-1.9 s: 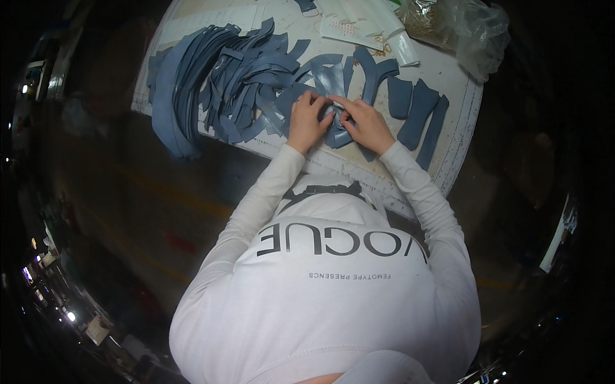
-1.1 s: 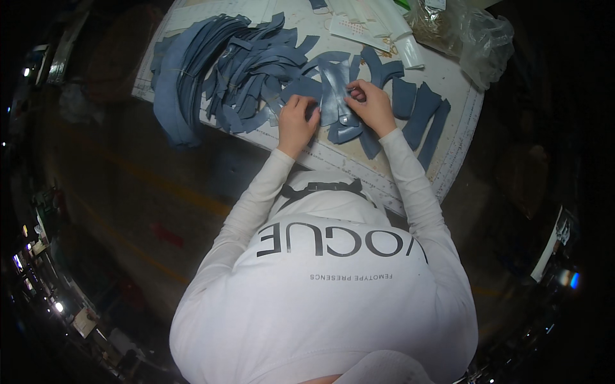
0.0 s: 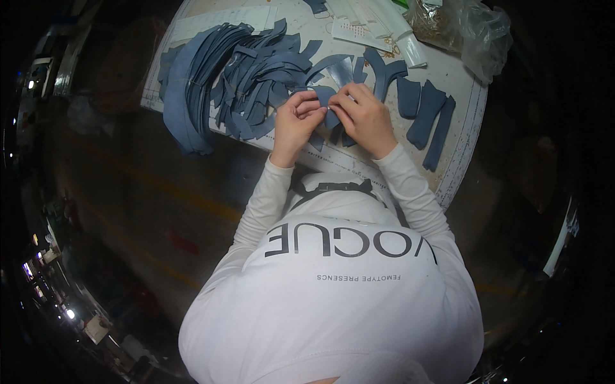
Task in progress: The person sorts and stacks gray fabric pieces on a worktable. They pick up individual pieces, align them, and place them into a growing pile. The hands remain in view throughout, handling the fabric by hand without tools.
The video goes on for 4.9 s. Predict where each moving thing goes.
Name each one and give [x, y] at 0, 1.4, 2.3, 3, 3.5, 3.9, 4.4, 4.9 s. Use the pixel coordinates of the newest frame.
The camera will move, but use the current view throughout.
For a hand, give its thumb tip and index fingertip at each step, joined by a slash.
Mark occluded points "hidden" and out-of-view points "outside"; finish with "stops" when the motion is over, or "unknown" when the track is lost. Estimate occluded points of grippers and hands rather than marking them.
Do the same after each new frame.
flared gray fabric piece with sticker: [341, 77] [356, 86] [321, 108] outside outside outside stops
flared gray fabric piece: [323, 98] [316, 89] [297, 79] hidden hidden hidden hidden hidden
small bunch of gray fabric pieces: hidden hidden hidden [319, 106] [319, 106] [319, 106] [317, 105] [287, 86]
narrow gray fabric strip: hidden hidden hidden [342, 119] [342, 119] [342, 119] [342, 119] [335, 104]
left hand: [324, 110]/[317, 93] [321, 112]/[307, 80] [307, 75]/[312, 86] outside outside [274, 14]/[278, 14] [307, 112]/[291, 112] [288, 83]/[295, 85]
right hand: [337, 109]/[336, 104] [355, 76]/[346, 70] [321, 92]/[320, 92] [355, 95]/[350, 90] [373, 93]/[369, 89] [357, 102]/[363, 82] [341, 103]/[350, 77] [330, 113]/[341, 82]

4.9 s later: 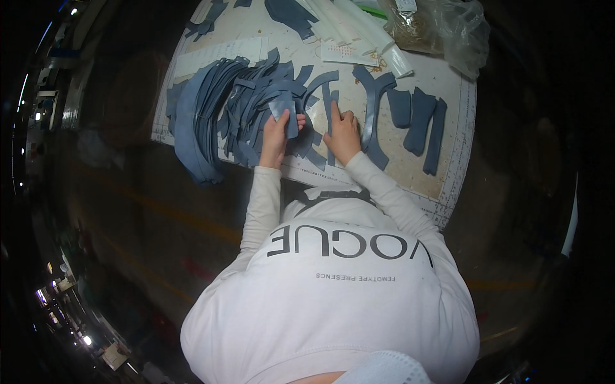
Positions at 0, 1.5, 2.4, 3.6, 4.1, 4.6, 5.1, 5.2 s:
small bunch of gray fabric pieces: [285, 113] [290, 113] [250, 118] [260, 102] [309, 134] [304, 119] outside outside
narrow gray fabric strip: [332, 125] [323, 97] hidden hidden hidden hidden hidden hidden
thin curved gray fabric strip: [313, 84] [313, 84] [310, 88] [302, 114] [312, 78] hidden hidden hidden
left hand: [287, 110]/[293, 111] [297, 126]/[297, 115] [252, 124]/[258, 120] [269, 109]/[272, 94] [308, 134]/[315, 123] [300, 107]/[308, 107] outside [241, 0]/[243, 1]
right hand: [329, 133]/[335, 102] [343, 105]/[342, 90] [307, 118]/[313, 111] [307, 123]/[311, 108] [320, 115]/[315, 87] [321, 129]/[322, 103] [341, 130]/[338, 116] [344, 127]/[342, 114]

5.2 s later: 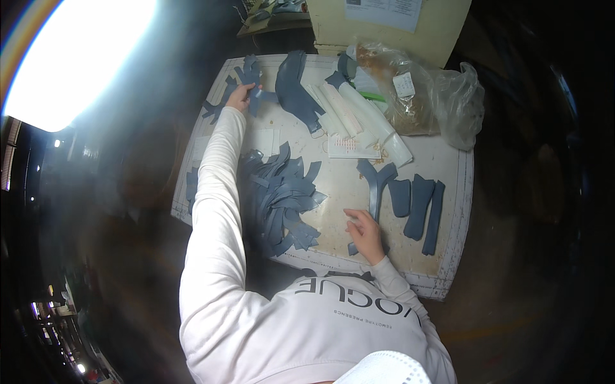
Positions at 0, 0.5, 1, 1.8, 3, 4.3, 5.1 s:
small bunch of gray fabric pieces: [252, 82] [266, 94] [268, 136] stops
curved gray fabric band: hidden hidden hidden hidden [306, 224] [313, 247] [307, 228]
left hand: [253, 86]/[255, 85] [259, 98]/[256, 100] [257, 201]/[251, 196] [299, 222]/[296, 206] [301, 187]/[318, 186] [303, 186]/[301, 192] [313, 231]/[306, 230]
right hand: [349, 223]/[347, 211] [353, 221]/[349, 212] [321, 232]/[319, 224] [310, 220]/[305, 218] [318, 212]/[315, 203] [377, 181]/[381, 163] [318, 222]/[326, 205]

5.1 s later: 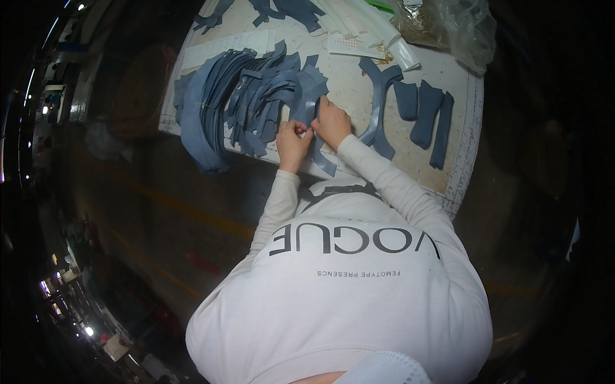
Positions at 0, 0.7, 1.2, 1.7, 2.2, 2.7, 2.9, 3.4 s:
curved gray fabric band: [304, 110] [322, 87] [335, 109] [331, 127] stops
curved gray fabric band: [319, 152] [373, 120] [321, 135] stops
glossy curved gray fabric band: hidden hidden [311, 95] [308, 98] [340, 88] [352, 114] stops
left hand: [310, 130]/[302, 129] [322, 100]/[312, 71] [307, 125]/[306, 116] [304, 120]/[294, 118] [318, 92]/[316, 87] [315, 123]/[308, 118] [310, 118]/[296, 108] [290, 99]/[290, 99]
right hand: [315, 121]/[325, 103] [368, 107]/[361, 87] [339, 143]/[334, 121] [316, 126]/[311, 106] [352, 94]/[348, 83] [378, 126]/[376, 118] [352, 114]/[348, 105] [314, 100]/[312, 88]

